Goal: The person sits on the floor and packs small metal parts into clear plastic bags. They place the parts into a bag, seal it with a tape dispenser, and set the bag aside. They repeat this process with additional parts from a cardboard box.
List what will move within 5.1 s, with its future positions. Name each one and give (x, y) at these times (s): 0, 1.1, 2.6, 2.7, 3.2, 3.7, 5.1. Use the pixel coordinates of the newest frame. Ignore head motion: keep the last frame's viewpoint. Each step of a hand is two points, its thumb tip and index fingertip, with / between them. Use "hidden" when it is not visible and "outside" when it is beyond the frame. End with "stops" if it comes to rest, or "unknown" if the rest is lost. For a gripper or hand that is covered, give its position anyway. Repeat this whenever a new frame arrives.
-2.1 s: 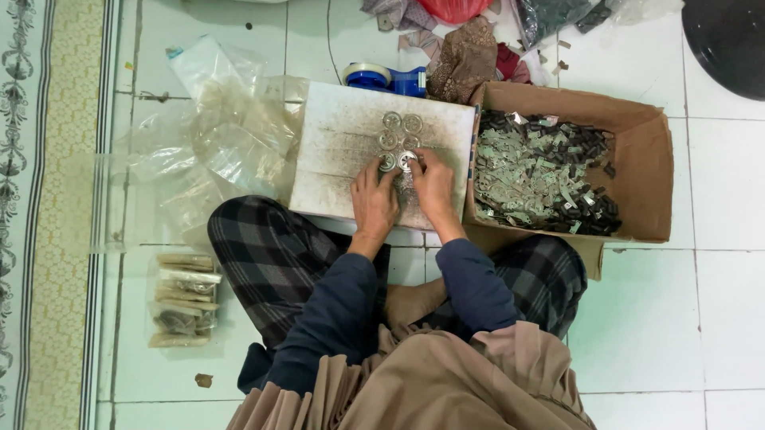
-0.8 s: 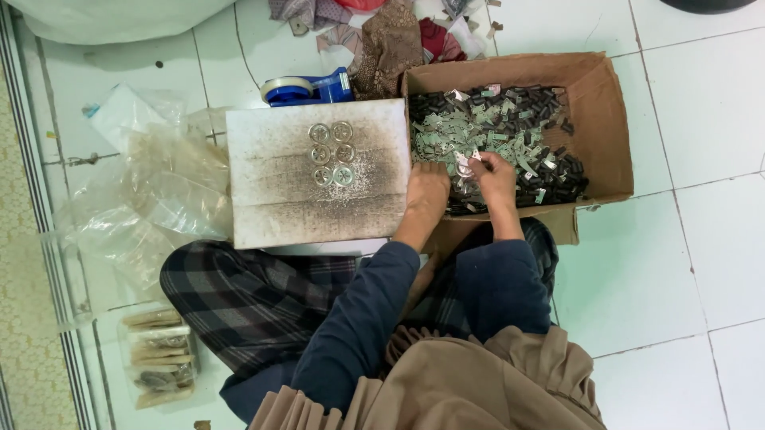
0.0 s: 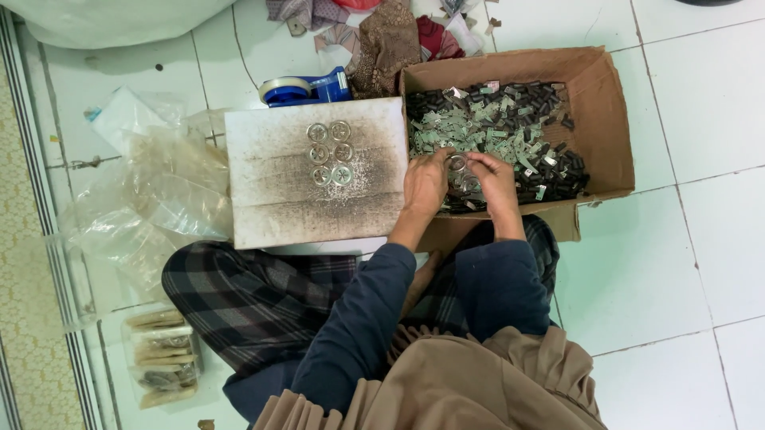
round silver metal disc: (458, 164) (476, 152) (317, 204) stops
round silver metal disc: hidden hidden hidden hidden hidden (466, 163) (345, 206)
left hand: (449, 163)/(453, 153) (433, 166)/(452, 140) (424, 175)/(434, 163) (437, 173)/(442, 167) (430, 178)/(433, 176) (433, 174)/(442, 165) (436, 179)/(445, 179)
right hand: (469, 162)/(463, 153) (482, 152)/(480, 147) (456, 143)/(455, 136) (452, 160)/(453, 148) (446, 167)/(449, 159) (469, 159)/(471, 156) (460, 158)/(459, 149)

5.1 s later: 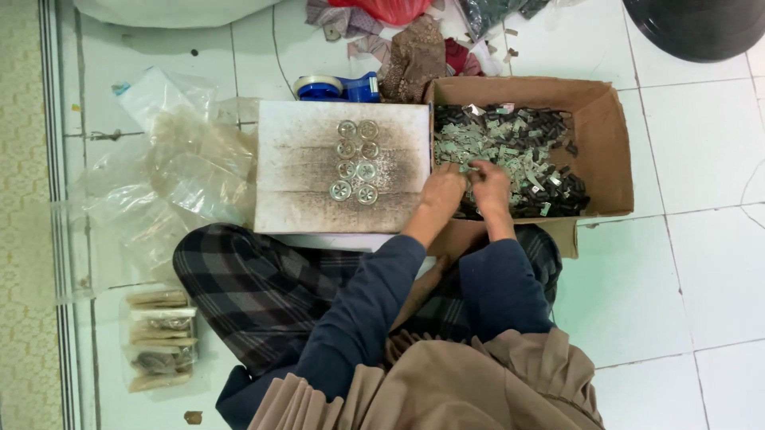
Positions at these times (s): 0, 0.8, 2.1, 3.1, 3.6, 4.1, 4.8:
round silver metal disc: hidden (480, 178) (342, 219) stops
left hand: (450, 184)/(457, 186) (461, 183)/(470, 179) (338, 230)/(349, 216) (447, 199)/(445, 201) (449, 199)/(445, 201) (453, 200)/(449, 201) (439, 215)/(456, 209)
right hand: (472, 168)/(471, 160) (476, 176)/(476, 172) (382, 192)/(385, 185) (463, 191)/(459, 174) (467, 201)/(460, 188) (467, 186)/(471, 178) (488, 170)/(493, 166)

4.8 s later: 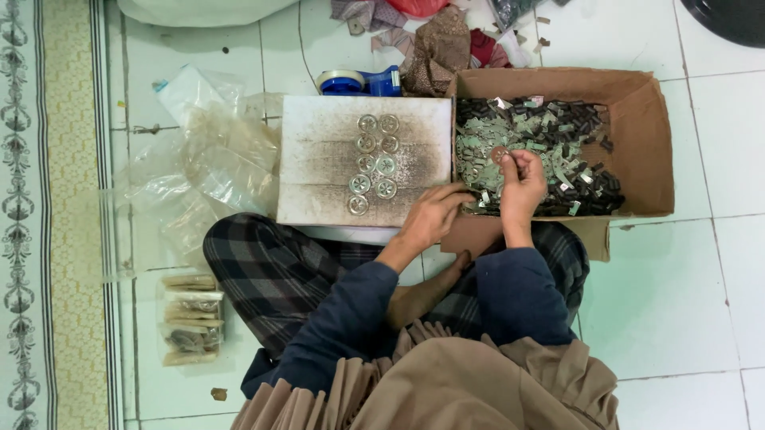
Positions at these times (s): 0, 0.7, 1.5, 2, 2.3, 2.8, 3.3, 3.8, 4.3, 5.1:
rusty brown metal disc: (501, 156) (375, 211) (380, 216) stops
clear plastic bag: hidden hidden (231, 124) (231, 124) (231, 124) (224, 112) (265, 154) (291, 171) (301, 196) (304, 204)
left hand: (456, 203)/(473, 196) (349, 203)/(341, 179) (332, 159)/(319, 135) (328, 162)/(316, 139) (259, 139)/(257, 121) (229, 93)/(230, 90) (228, 111)/(241, 119) (255, 139)/(265, 137) (250, 174)/(259, 170) (301, 222)/(306, 218)
right hand: (509, 158)/(514, 153) (373, 206)/(373, 199) (401, 157)/(399, 151) (400, 156)/(395, 150) (400, 161)/(395, 156) (399, 164)/(394, 160) (400, 159)/(396, 151) (340, 235)/(337, 231) (345, 223)/(345, 226) (337, 223)/(338, 221)

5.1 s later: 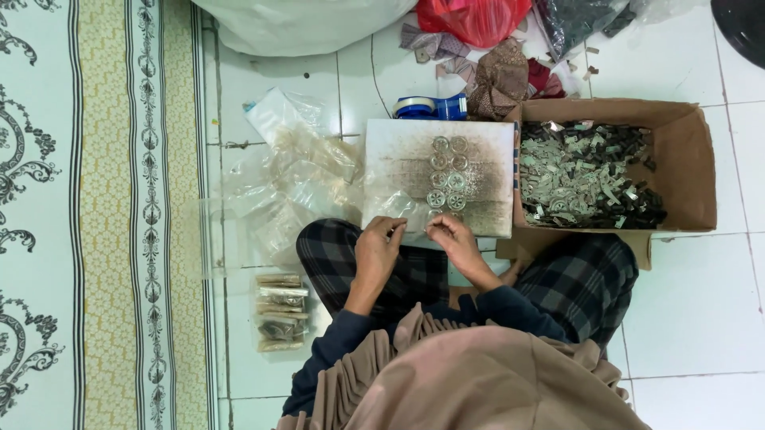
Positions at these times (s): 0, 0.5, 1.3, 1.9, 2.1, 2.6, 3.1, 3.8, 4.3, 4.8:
round silver metal disc: (439, 161) (439, 161) (439, 161) (439, 161) (439, 161) (438, 159) (446, 142) hidden hidden hidden
round silver metal disc: (455, 182) (455, 182) (455, 182) (455, 182) (455, 182) (455, 182) (455, 182) (455, 182) (454, 182) (454, 199)
clear plastic bag: (404, 210) (393, 201) (395, 196) (397, 185) (403, 188) (406, 190) (401, 185) (390, 197) (397, 199) (404, 192)
left hand: (402, 224)/(405, 221) (396, 216)/(397, 212) (402, 209)/(405, 205) (385, 181)/(391, 174) (389, 188)/(394, 179) (393, 190)/(398, 181) (383, 179)/(386, 171) (368, 182)/(375, 172) (378, 184)/(383, 178) (384, 178)/(390, 170)
right hand: (427, 225)/(426, 224) (454, 167)/(457, 133) (428, 203)/(426, 197) (443, 143)/(446, 128) (432, 166)/(440, 134) (432, 165)/(441, 151) (443, 146)/(448, 127) (426, 155)/(418, 150) (452, 194)/(452, 172) (448, 206)/(451, 194)

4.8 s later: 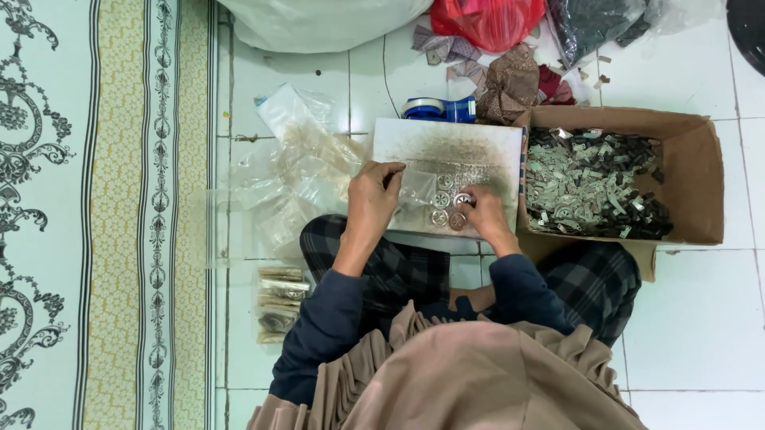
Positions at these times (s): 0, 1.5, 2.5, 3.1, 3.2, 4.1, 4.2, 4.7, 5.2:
round silver metal disc: (446, 183) hidden (445, 161) hidden hidden hidden hidden hidden hidden
round silver metal disc: (463, 199) hidden (445, 161) hidden hidden hidden hidden hidden hidden
round silver metal disc: (442, 199) hidden (446, 160) hidden hidden hidden hidden hidden hidden
round silver metal disc: (463, 201) hidden (435, 164) hidden hidden hidden hidden hidden hidden
round silver metal disc: (439, 217) (439, 217) (439, 217) (439, 217) (439, 217) (457, 189) (443, 178) hidden hidden
rusty brown metal disc: (457, 221) (457, 221) (457, 221) (457, 215) (459, 215) (455, 187) (441, 178) hidden hidden
clear plastic bag: (415, 188) (415, 186) (416, 182) (408, 178) (409, 177) (413, 184) (411, 182) (395, 176) (421, 179)
left hand: (395, 172)/(402, 165) (396, 170)/(402, 161) (396, 170)/(412, 164) (387, 165)/(403, 155) (388, 165)/(404, 154) (392, 171)/(408, 159) (392, 168)/(407, 157) (370, 168)/(384, 151) (354, 164)/(358, 147)
right hand: (456, 207)/(460, 194) (437, 202)/(440, 184) (428, 177)/(437, 140) (450, 224)/(455, 204) (449, 225)/(456, 207) (453, 192)/(465, 181) (435, 186)/(448, 173) (399, 191)/(401, 154) (432, 162)/(432, 158)

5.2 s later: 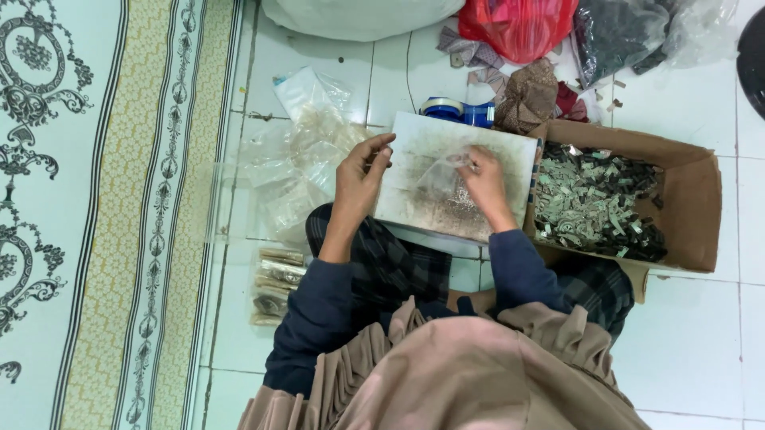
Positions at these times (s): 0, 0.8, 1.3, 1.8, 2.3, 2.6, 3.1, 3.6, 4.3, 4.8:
clear plastic bag: (442, 177) (454, 167) (458, 201) (457, 203) (455, 209) (455, 211) (454, 199) (451, 195) (453, 189) (453, 188)
left hand: (386, 151)/(392, 135) (373, 176)/(381, 162) (444, 203)/(458, 181) (447, 203)/(453, 192) (422, 237)/(445, 220) (426, 232)/(443, 223) (435, 228)/(441, 223) (435, 192)/(428, 194) (458, 225)/(462, 199) (448, 228)/(453, 201)
right hand: (456, 162)/(456, 157) (473, 186)/(467, 181) (473, 237)/(469, 231) (473, 243)/(469, 235) (463, 210)/(462, 188) (463, 207)/(468, 188) (466, 234)/(462, 225) (466, 204)/(470, 201) (471, 207)/(463, 189) (451, 212)/(455, 190)

